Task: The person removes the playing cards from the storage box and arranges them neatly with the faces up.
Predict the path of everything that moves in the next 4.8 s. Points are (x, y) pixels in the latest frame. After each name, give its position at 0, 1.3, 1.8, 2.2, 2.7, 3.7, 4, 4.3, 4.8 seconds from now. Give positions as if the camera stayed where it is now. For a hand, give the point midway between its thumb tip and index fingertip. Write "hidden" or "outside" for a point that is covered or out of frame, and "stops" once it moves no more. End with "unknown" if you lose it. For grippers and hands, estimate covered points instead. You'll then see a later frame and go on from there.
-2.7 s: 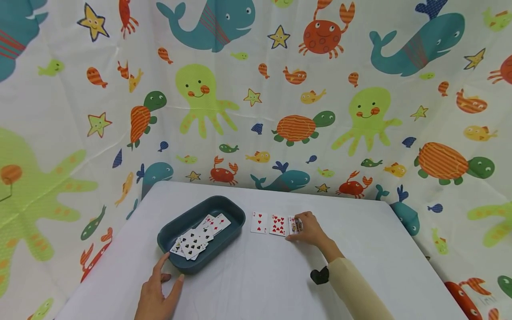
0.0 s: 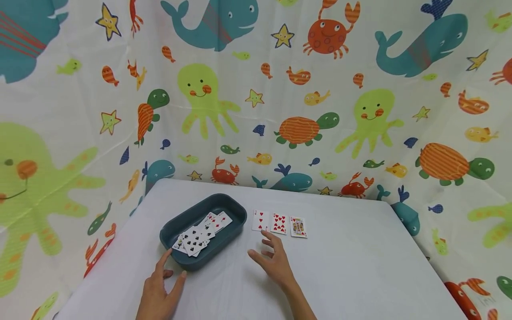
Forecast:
right hand: (251, 241) (218, 227) (206, 219) (196, 220) (189, 223) (182, 235) stops

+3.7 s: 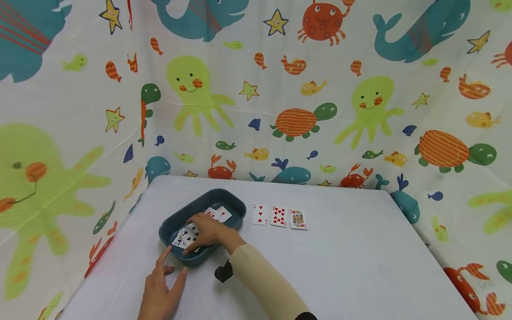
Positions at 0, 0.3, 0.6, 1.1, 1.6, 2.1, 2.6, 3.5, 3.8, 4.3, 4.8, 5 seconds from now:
eight of spades card: (190, 236) (189, 235) (189, 235) (189, 237) (187, 239) (188, 233) (193, 233) (218, 240) (232, 241) (248, 239) (269, 240) (278, 241)
left hand: (173, 259) (171, 259) (170, 259) (171, 260) (170, 264) (170, 265) (170, 266) stops
right hand: (180, 238) (179, 239) (179, 239) (180, 242) (178, 244) (176, 238) (180, 237) (207, 242) (221, 242) (239, 240) (260, 241) (268, 242)

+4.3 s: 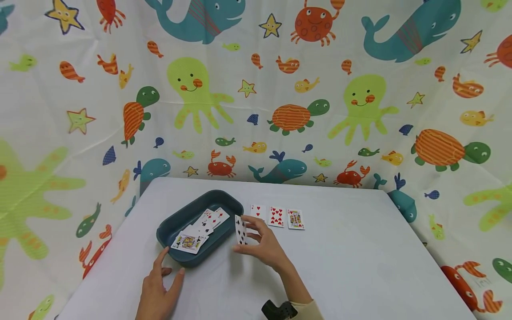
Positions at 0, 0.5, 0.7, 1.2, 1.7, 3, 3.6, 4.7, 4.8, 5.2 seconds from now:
eight of spades card: (241, 231) (262, 233) (271, 235) (295, 237) (312, 230) (313, 219) stops
right hand: (233, 232) (253, 234) (261, 236) (286, 239) (303, 231) (304, 221) (304, 221) (284, 239) (281, 241) (271, 248)

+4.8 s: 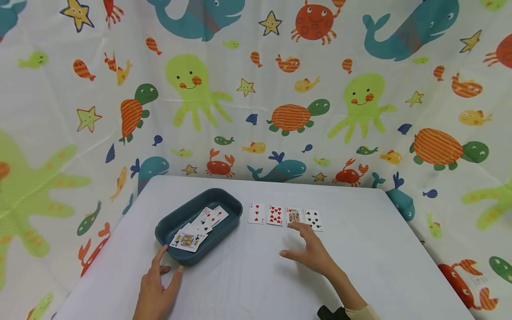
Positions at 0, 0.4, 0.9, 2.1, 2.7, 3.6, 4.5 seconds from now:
right hand: (280, 240) (270, 247) (255, 250) (218, 227) (202, 227) (182, 234) (180, 239)

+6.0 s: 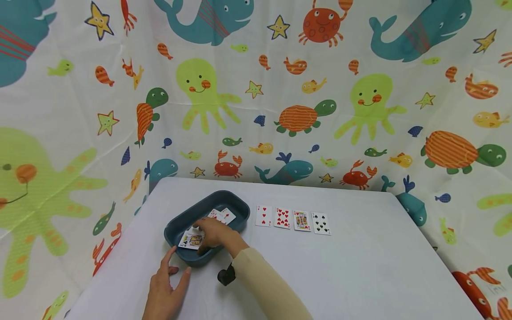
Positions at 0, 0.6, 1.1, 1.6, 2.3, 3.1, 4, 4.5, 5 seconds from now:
queen of clubs card: (194, 240) (196, 240) (196, 240) (194, 228) (202, 216) (241, 217) (264, 237) (264, 239) (264, 242)
right hand: (189, 241) (190, 240) (191, 241) (191, 231) (197, 218) (235, 219) (259, 241) stops

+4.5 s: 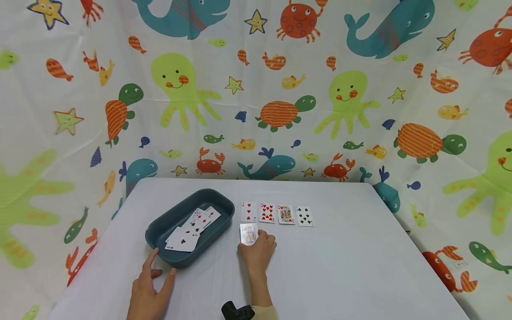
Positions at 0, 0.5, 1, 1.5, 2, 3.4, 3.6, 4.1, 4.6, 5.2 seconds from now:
right hand: (245, 241) (244, 239) (234, 222) (216, 216) (196, 225) (178, 242) (178, 242) (179, 240) stops

